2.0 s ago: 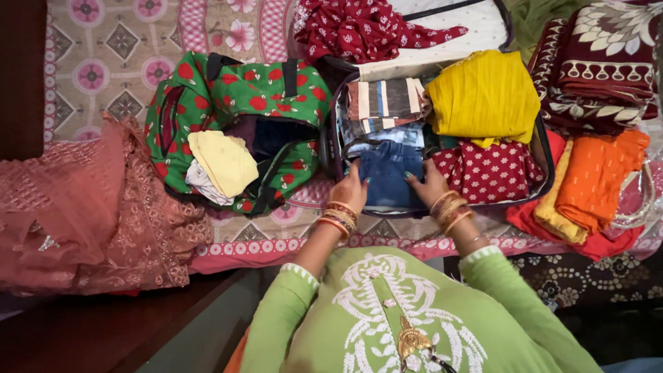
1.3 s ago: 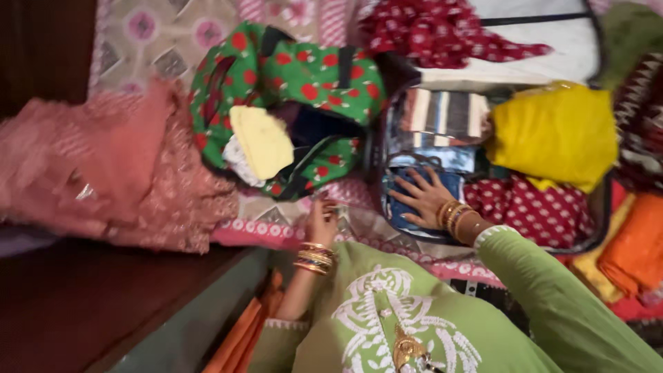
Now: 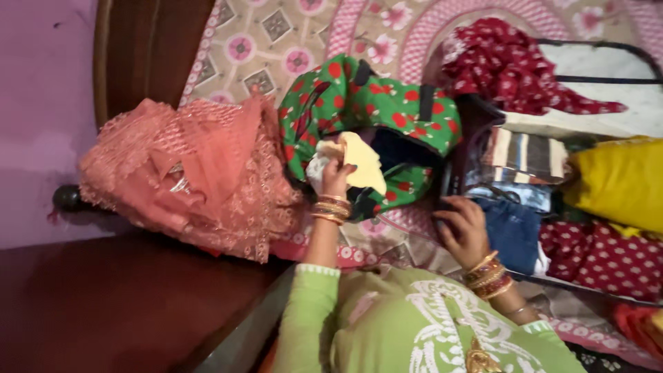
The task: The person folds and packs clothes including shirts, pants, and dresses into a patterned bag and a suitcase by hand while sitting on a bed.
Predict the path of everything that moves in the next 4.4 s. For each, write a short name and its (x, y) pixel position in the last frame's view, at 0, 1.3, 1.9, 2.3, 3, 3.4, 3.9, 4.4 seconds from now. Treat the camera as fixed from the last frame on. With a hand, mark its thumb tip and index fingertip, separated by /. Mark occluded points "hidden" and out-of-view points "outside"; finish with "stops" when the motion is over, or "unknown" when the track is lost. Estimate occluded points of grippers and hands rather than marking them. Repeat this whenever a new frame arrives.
pale yellow T-shirt: (358, 163) (494, 159) (612, 170) (541, 196) (568, 144) (586, 79) outside (556, 179)
left hand: (355, 167)/(350, 161) (460, 149)/(460, 113) (523, 203)/(539, 175) (519, 191)/(525, 146) (415, 109)/(415, 83) outside (496, 82)/(495, 72) (463, 83)/(452, 44)
right hand: (444, 227)/(439, 215) (565, 201)/(521, 180) (592, 199)/(571, 130) (577, 182)/(536, 149) outside outside outside outside

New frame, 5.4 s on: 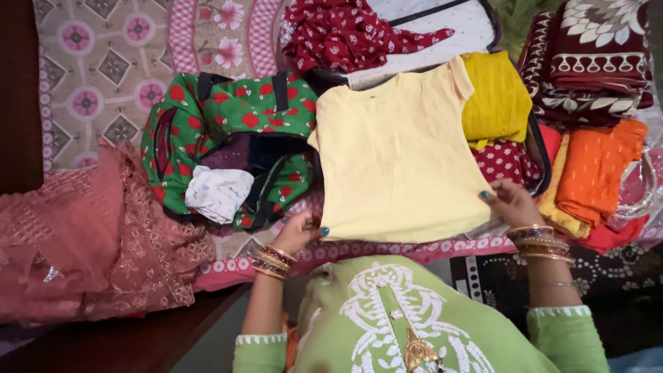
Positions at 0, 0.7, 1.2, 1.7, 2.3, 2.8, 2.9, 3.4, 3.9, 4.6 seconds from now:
pale yellow T-shirt: (399, 155) (395, 151) (406, 170) (385, 151) (397, 169) (404, 180) (381, 182) (384, 172) (383, 178) (385, 169)
left hand: (325, 232)/(322, 225) (331, 183)/(331, 171) (284, 185)/(285, 172) (330, 147)/(317, 137) (361, 165)/(376, 129) (384, 201)/(380, 195) (367, 205)/(368, 209) (395, 192)/(385, 156) (382, 203)/(383, 160) (380, 187)/(384, 162)
right hand: (484, 199)/(486, 195) (453, 163)/(456, 156) (513, 156)/(518, 153) (439, 147)/(444, 145) (430, 174)/(423, 144) (377, 150)/(361, 122) (355, 161)/(341, 136) (392, 199)/(395, 151) (408, 214)/(386, 160) (400, 198)/(386, 158)

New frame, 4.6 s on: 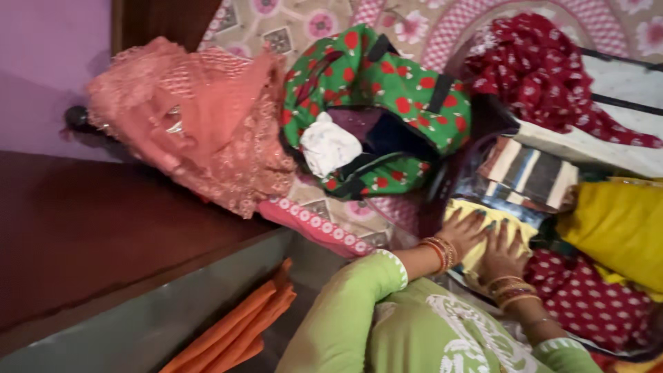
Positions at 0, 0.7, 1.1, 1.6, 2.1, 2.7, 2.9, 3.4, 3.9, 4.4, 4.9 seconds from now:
pale yellow T-shirt: (485, 236) (471, 254) stops
small white printed garment: (329, 145) (339, 144) (347, 161) (289, 200) (289, 194) (289, 187) stops
navy blue pants: (396, 136) (396, 136) (396, 136) (384, 143) (381, 96) (418, 236) (491, 325) (474, 347) (628, 165) (510, 196) (503, 185)
left hand: (466, 247)/(487, 229) (333, 154)/(309, 145) (336, 162)/(328, 152) (282, 181)/(287, 182) (303, 162)/(306, 157) (407, 221)/(443, 212) (439, 308)/(470, 302) (404, 321)/(439, 324) (508, 193)/(503, 174) (474, 211)/(479, 175) (483, 221)/(497, 176)
right hand: (476, 269)/(491, 226) (448, 256)/(478, 227) (394, 183)/(391, 165) (385, 161)/(406, 140) (417, 135)/(416, 94) (459, 276)/(434, 184) (510, 240)/(496, 195) outside/(466, 330) (608, 233)/(615, 203) (497, 240)/(506, 209) (488, 204)/(514, 179)

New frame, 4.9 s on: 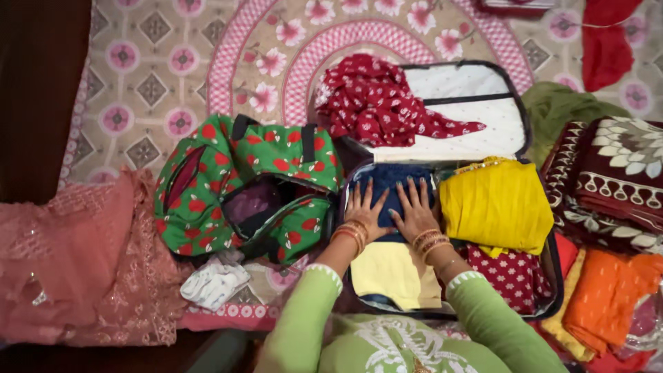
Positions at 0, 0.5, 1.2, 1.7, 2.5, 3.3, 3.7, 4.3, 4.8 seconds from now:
green bag with red apple print: (249, 189) (249, 189) (241, 193) (240, 188) (245, 187) (255, 221) stops
purple embroidered kurta: hidden hidden hidden hidden hidden (409, 255) (427, 317) (424, 320) (413, 301)
purple sequined garment: (252, 203) (252, 203) (252, 203) (250, 200) (210, 210) (474, 290) (450, 255) (445, 254) (450, 264)
left hand: (394, 231)/(386, 188) (386, 223)/(379, 198) (265, 246)/(264, 238) (213, 199)/(217, 192) (192, 152)/(205, 145) (323, 219)/(329, 209) (378, 263)/(372, 246) (398, 303)/(383, 284) (405, 292)/(388, 267)
right hand: (391, 214)/(399, 185) (395, 202)/(404, 175) (271, 240)/(263, 236) (258, 191)/(282, 177) (249, 235)/(233, 216) (490, 299)/(505, 272) (501, 288)/(540, 266) (470, 290)/(467, 271) (426, 292)/(440, 265)

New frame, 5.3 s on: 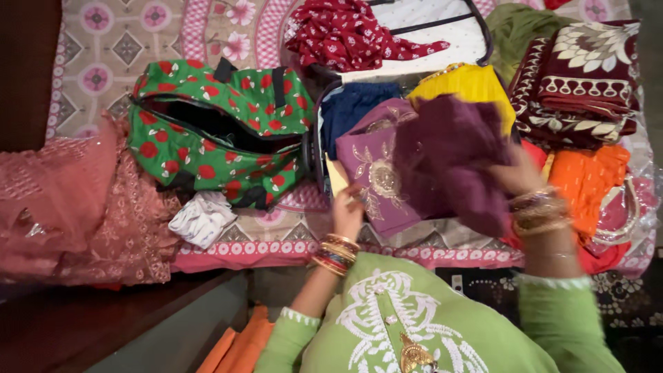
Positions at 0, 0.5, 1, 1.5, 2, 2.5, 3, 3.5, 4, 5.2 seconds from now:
purple embroidered kurta: (381, 171) (412, 169) (360, 162) (354, 162) (329, 125) (310, 110) (383, 148) (377, 150) (433, 121) (433, 121)
purple sequined garment: (458, 161) (584, 180) (559, 189) (529, 186) (526, 194) (521, 190) (536, 202) (541, 185) (374, 140) (363, 147)
left hand: (360, 207)/(357, 192) (388, 187)/(378, 179) (323, 187)/(294, 183) (393, 198)/(416, 168) (308, 139)/(294, 122) (293, 134)/(276, 109) (406, 212)/(403, 181) (319, 159)/(312, 146) (315, 139)/(319, 140) (331, 159)/(324, 138)
right hand: (478, 166)/(481, 146) (618, 184)/(633, 173) (581, 194)/(584, 190) (552, 191)/(556, 182) (559, 200)/(569, 205) (544, 196)/(549, 190) (564, 210)/(574, 207) (558, 188)/(562, 181) (332, 174)/(352, 139) (401, 164)/(414, 149)

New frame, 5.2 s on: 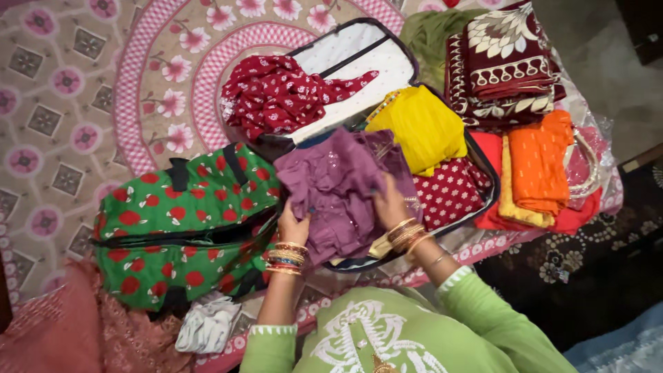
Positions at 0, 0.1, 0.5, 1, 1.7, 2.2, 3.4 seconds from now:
purple embroidered kurta: (392, 157) (392, 157) (392, 157) (392, 157) (379, 146) (375, 146) (402, 205)
purple sequined garment: (334, 192) (339, 194) (422, 212) (340, 199) (345, 193) (349, 194) (364, 242)
left hand: (309, 214)/(295, 197) (309, 219)/(304, 196) (377, 246)/(404, 211) (312, 217)/(296, 210) (313, 202)/(289, 197) (326, 213)/(307, 194) (333, 255)/(322, 234)
right hand: (375, 196)/(381, 176) (386, 192)/(391, 174) (421, 203)/(443, 161) (351, 221)/(352, 187) (397, 182)/(394, 180) (385, 180)/(382, 177) (403, 242)/(399, 216)

